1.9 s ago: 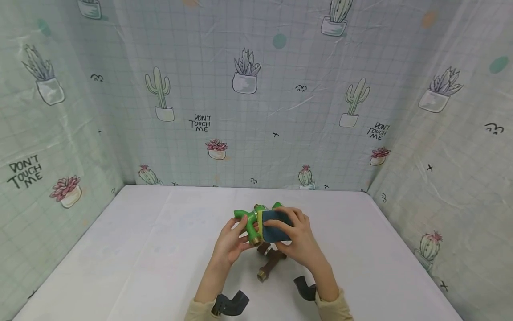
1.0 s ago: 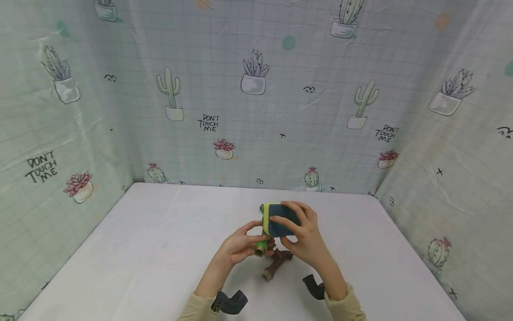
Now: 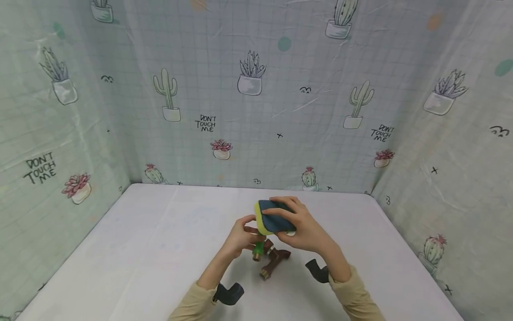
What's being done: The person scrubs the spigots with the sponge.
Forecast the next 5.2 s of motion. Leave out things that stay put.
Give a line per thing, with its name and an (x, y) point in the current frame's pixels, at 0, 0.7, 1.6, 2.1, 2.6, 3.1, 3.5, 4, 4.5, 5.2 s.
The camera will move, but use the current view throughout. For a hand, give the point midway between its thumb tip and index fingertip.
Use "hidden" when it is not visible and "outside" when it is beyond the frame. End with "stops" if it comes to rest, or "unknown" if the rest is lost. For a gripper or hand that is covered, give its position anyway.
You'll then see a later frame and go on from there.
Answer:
blue and yellow sponge: (275, 217) (281, 214) (301, 219) (301, 220) (301, 221) (309, 229) (320, 238) (321, 244) (324, 246) (303, 231)
green spigot: (258, 248) (259, 235) (230, 226) (226, 225) (222, 227) stops
brown spigot: (274, 259) (274, 259) (274, 259) (274, 259) (274, 259) (274, 259) (274, 259) (278, 257) (281, 255) (271, 232)
left hand: (263, 229) (261, 227) (227, 223) (220, 221) (206, 215) (243, 219) (270, 247) (276, 257) (277, 258) (268, 226)
right hand: (268, 223) (277, 218) (294, 224) (294, 225) (295, 226) (302, 233) (312, 244) (313, 251) (315, 251) (295, 237)

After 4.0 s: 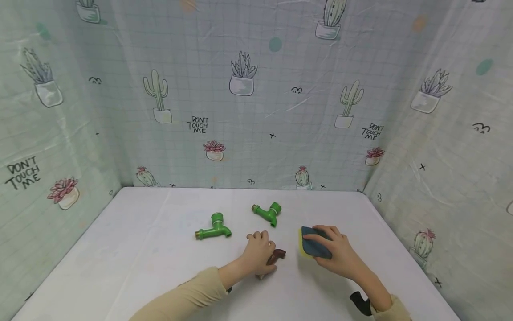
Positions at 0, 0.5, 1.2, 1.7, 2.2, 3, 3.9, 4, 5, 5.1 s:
blue and yellow sponge: (315, 243) (318, 244) (297, 229) (276, 231) (274, 223) (278, 229) (277, 227) (280, 224) (299, 215) (296, 218)
brown spigot: (273, 257) (275, 254) (265, 231) (257, 232) (261, 245) (256, 238) (254, 233) (254, 232) stops
left hand: (271, 257) (272, 257) (263, 225) (253, 219) (257, 222) (250, 219) (245, 216) (243, 214) stops
right hand: (307, 249) (310, 250) (289, 236) (268, 238) (266, 228) (270, 237) (272, 237) (276, 233) (290, 222) (289, 224)

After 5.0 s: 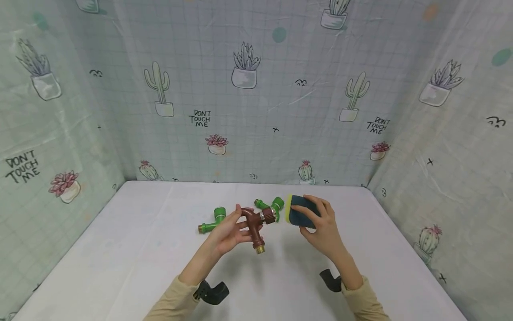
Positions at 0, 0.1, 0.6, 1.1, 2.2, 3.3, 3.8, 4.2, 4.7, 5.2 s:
blue and yellow sponge: (302, 211) (300, 214) (287, 222) (280, 223) (284, 219) (288, 218) (276, 230) (277, 228) (293, 217) (282, 221)
left hand: (244, 208) (245, 207) (252, 217) (254, 217) (253, 217) (248, 215) (246, 213) (249, 215) (247, 215) (255, 221)
right hand: (294, 219) (292, 220) (280, 227) (273, 230) (275, 223) (279, 224) (271, 241) (272, 241) (286, 229) (274, 226)

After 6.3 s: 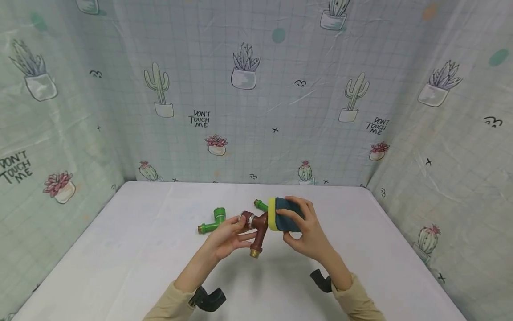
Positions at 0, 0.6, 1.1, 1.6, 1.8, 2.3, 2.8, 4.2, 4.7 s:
blue and yellow sponge: (285, 215) (284, 218) (288, 223) (269, 240) (276, 238) (267, 237) (284, 224) (276, 221) (279, 219)
brown spigot: (259, 227) (258, 229) (256, 227) (253, 216) (249, 216) (246, 214) (246, 216) (257, 224) (250, 224)
left hand: (247, 217) (246, 220) (243, 218) (247, 213) (238, 209) (231, 211) (230, 211) (246, 209) (245, 215)
right hand: (279, 222) (281, 227) (283, 231) (263, 249) (269, 247) (260, 247) (277, 234) (269, 229) (271, 228)

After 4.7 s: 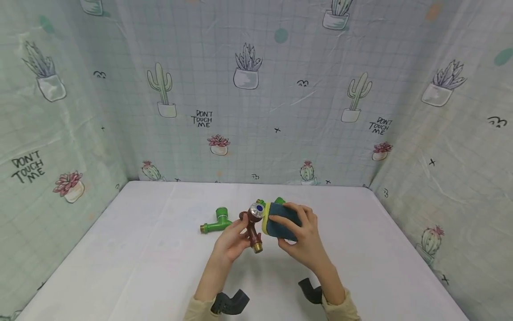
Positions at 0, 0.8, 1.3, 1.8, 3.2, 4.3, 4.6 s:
blue and yellow sponge: (281, 220) (278, 224) (284, 221) (275, 229) (286, 215) (290, 219) (288, 223)
brown spigot: (252, 225) (249, 221) (255, 225) (248, 222) (262, 230) (260, 225) (256, 220)
left hand: (248, 215) (249, 219) (254, 226) (246, 219) (259, 225) (256, 223) (252, 222)
right hand: (274, 229) (273, 233) (277, 227) (267, 237) (278, 225) (285, 225) (281, 231)

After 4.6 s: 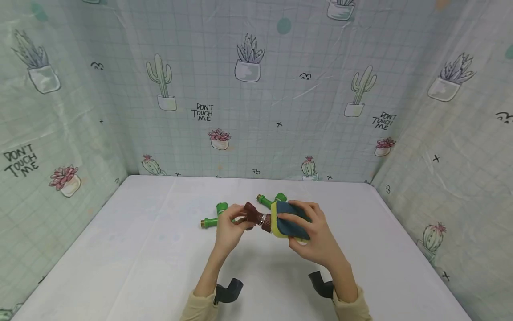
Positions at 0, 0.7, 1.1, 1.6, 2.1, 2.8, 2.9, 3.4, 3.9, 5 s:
blue and yellow sponge: (289, 220) (297, 218) (296, 218) (279, 226) (296, 212) (316, 232) (315, 235) (318, 239) (315, 240) (321, 239)
brown spigot: (256, 217) (275, 230) (266, 221) (255, 216) (261, 222) (223, 234) (223, 236) (226, 240) stops
left hand: (253, 218) (266, 223) (261, 218) (258, 214) (260, 218) (224, 233) (222, 238) (222, 244) (213, 237) (255, 197)
right hand: (282, 228) (293, 219) (292, 222) (274, 235) (289, 222) (310, 240) (309, 243) (310, 247) (307, 247) (312, 245)

